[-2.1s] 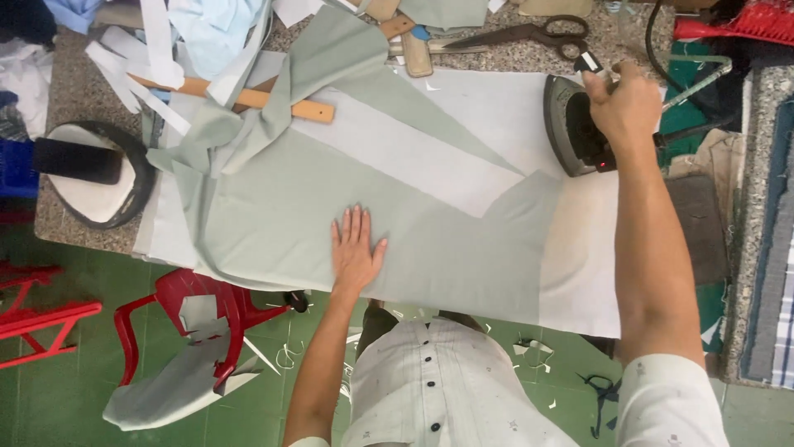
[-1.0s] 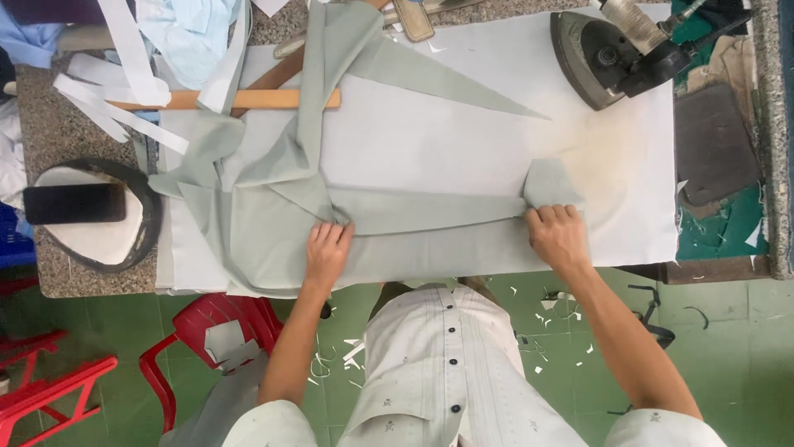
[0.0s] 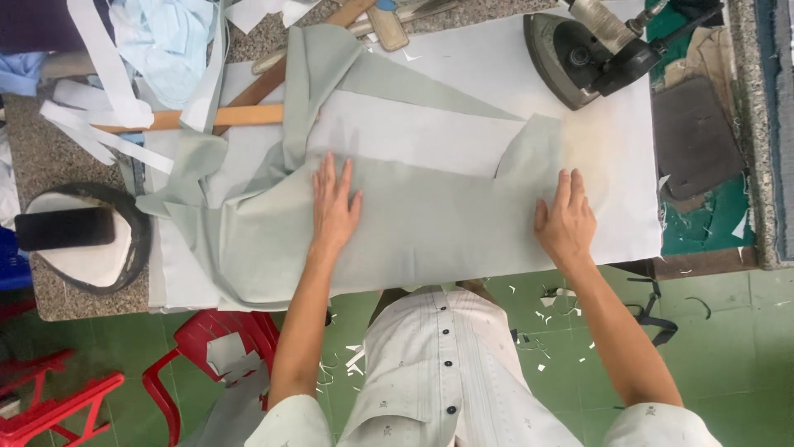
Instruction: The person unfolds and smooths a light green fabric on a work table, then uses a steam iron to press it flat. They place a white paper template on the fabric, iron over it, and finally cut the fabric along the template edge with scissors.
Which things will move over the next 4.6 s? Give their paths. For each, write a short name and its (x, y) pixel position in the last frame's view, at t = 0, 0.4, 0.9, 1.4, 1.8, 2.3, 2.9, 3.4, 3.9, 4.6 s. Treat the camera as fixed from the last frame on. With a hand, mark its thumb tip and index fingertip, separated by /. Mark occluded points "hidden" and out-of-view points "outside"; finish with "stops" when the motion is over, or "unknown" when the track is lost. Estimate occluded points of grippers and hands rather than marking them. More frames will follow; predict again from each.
steam iron: (583, 56) (583, 56) (583, 56) (583, 56) (583, 56) (583, 56) (583, 56) (583, 56) (574, 64) (303, 212)
light green fabric: (372, 223) (368, 219) (372, 220) (360, 221) (355, 222) (353, 222) stops
left hand: (358, 191)/(350, 159) (376, 222)/(374, 202) (276, 155)/(267, 157) (269, 199)/(245, 186) (265, 244)/(226, 236) (288, 239)/(254, 227) (312, 213)/(283, 195) (372, 240)/(341, 221) (463, 239)/(446, 207) (230, 234)/(215, 218)
right hand: (543, 203)/(564, 174) (494, 191)/(514, 167) (465, 200)/(484, 177) (472, 202)/(489, 181) (495, 226)/(520, 203) (503, 216)/(531, 190) (505, 211)/(520, 189) (618, 64)/(621, 20) (564, 19)/(592, 21) (244, 210)/(271, 200)

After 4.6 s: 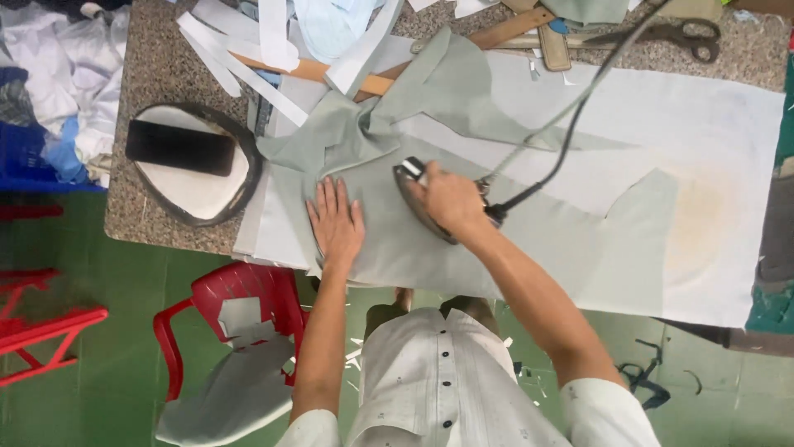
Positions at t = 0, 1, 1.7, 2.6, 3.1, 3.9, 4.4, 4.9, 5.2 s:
steam iron: (437, 201) (619, 267) (664, 176) (693, 126) (676, 132) stops
light green fabric: (453, 223) (453, 223) (453, 223) (453, 223) (450, 212) (425, 203) (410, 195) (391, 203) (419, 205)
white paper template strip: (254, 81) (254, 81) (254, 81) (254, 81) (254, 81) (254, 81) (244, 73) (285, 61) (516, 59)
left hand: (357, 203)/(341, 183) (487, 212)/(473, 176) (487, 204)/(475, 171) (461, 211)/(444, 187) (417, 111)/(413, 103) (364, 117)/(357, 109) (312, 168)/(287, 147) (312, 168)/(287, 149) (292, 124)/(288, 115)
right hand: (410, 185)/(431, 182) (631, 262)/(655, 257) (710, 165)/(716, 157) (655, 164)/(693, 117) (520, 209)/(540, 180) (470, 168)/(472, 147) (286, 115)/(293, 95) (321, 84)/(331, 79) (567, 106)/(571, 113)

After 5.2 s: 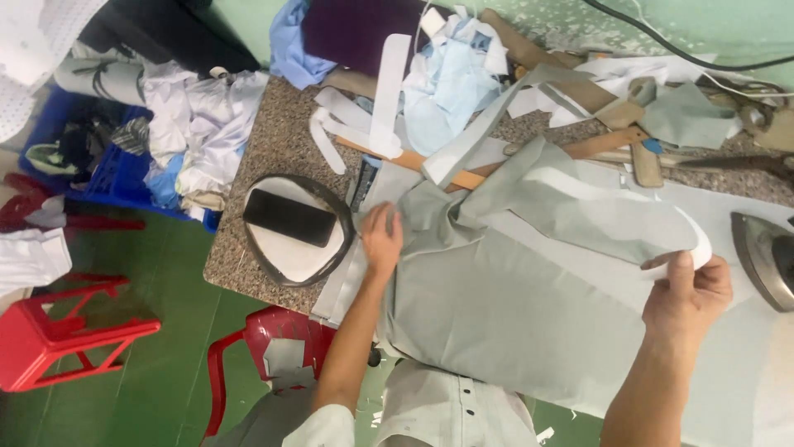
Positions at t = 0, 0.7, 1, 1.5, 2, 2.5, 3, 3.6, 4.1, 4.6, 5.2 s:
light green fabric: (502, 304) (528, 316) stops
white paper template strip: (633, 201) (632, 241) (637, 250) (635, 258) (681, 332) (700, 405) (695, 381) (701, 356) (638, 337) outside (634, 345)
white paper template strip: (323, 134) (323, 134) (325, 129) (546, 171) (550, 220) stops
left hand: (394, 214)/(391, 205) (403, 154)/(399, 153) (392, 149)/(389, 148) (596, 228)/(584, 213) (682, 384)/(669, 354) (602, 399)/(605, 396) (616, 361)/(616, 333) (622, 350)/(612, 338) (572, 317)/(570, 295) outside (566, 317)/(555, 313)
right hand: (685, 254)/(687, 259) (588, 304)/(588, 310) (591, 315)/(590, 319) (611, 333)/(608, 334) (722, 397)/(683, 383) outside/(777, 403) (783, 410)/(780, 401) outside (739, 380)/(741, 376) outside/(788, 398) (740, 379)/(750, 365)

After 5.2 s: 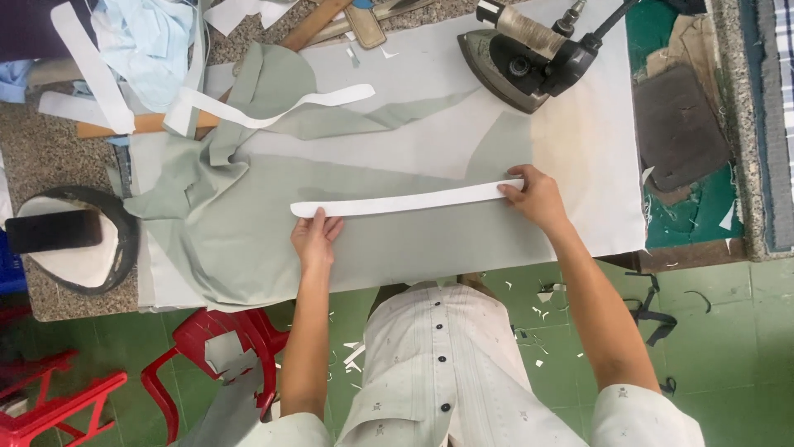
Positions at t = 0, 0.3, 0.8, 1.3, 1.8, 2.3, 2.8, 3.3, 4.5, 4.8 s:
left hand: (321, 206)/(320, 207) (313, 204)/(312, 206) (364, 235)/(340, 211) (362, 232)/(338, 208) (361, 232)/(337, 206) (362, 231)/(339, 205) (364, 233)/(340, 205) (362, 233)/(338, 205) (390, 254)/(391, 222) (402, 242)/(400, 210)
right hand: (500, 190)/(510, 174) (511, 182)/(528, 163) (472, 221)/(484, 192) (476, 220)/(488, 191) (468, 223)/(479, 194) (468, 223)/(480, 194) (471, 223)/(485, 193) (471, 222)/(487, 193) (545, 70)/(550, 38) (507, 34)/(522, 15)

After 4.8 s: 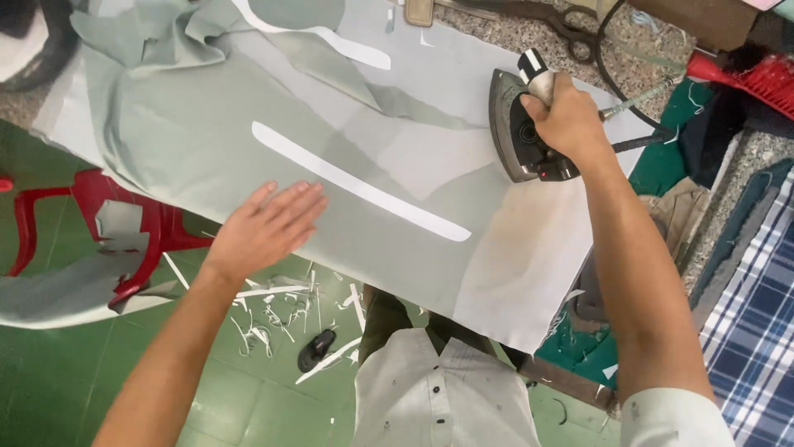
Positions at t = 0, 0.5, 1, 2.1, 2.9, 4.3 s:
steam iron: (536, 127) (553, 231) (518, 237) (447, 225) (442, 225) (393, 200)
left hand: (315, 228)/(328, 197) (380, 237)/(361, 207) (350, 219)/(337, 185) (207, 177)/(179, 156) (308, 192)/(301, 154) (306, 189)/(299, 153)
right hand: (528, 98)/(552, 89) (548, 213)/(572, 216) (514, 244)/(528, 206) (421, 233)/(440, 213) (421, 233)/(435, 204) (362, 202)/(385, 186)

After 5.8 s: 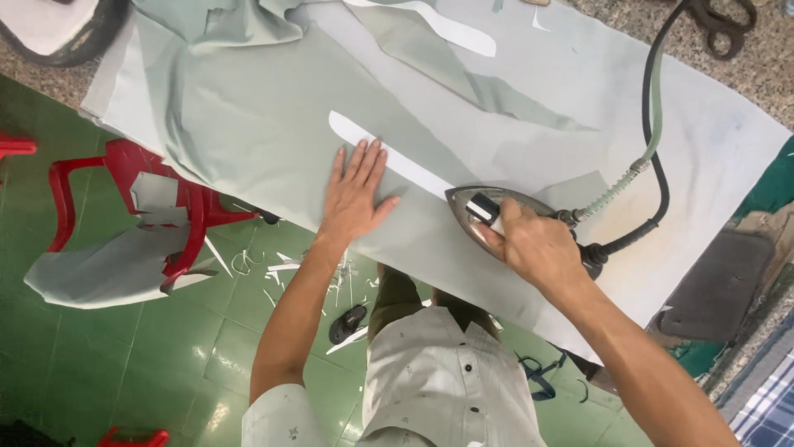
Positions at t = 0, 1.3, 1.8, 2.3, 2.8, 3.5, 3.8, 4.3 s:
steam iron: (511, 225) (544, 241) (478, 200) (475, 199) (476, 197) (448, 184) (406, 158) (393, 153)
left hand: (400, 198)/(385, 152) (399, 196)/(384, 151) (361, 166)/(338, 126) (367, 176)/(353, 133) (370, 179)/(364, 135) (367, 177)/(362, 134) (355, 164)/(347, 124) (341, 153)/(329, 112)
right hand: (481, 229)/(510, 217) (524, 249)/(549, 231) (451, 213)/(480, 195) (449, 210)/(475, 190) (451, 208)/(473, 186) (424, 193)/(453, 176) (382, 165)/(411, 149) (367, 164)/(399, 139)

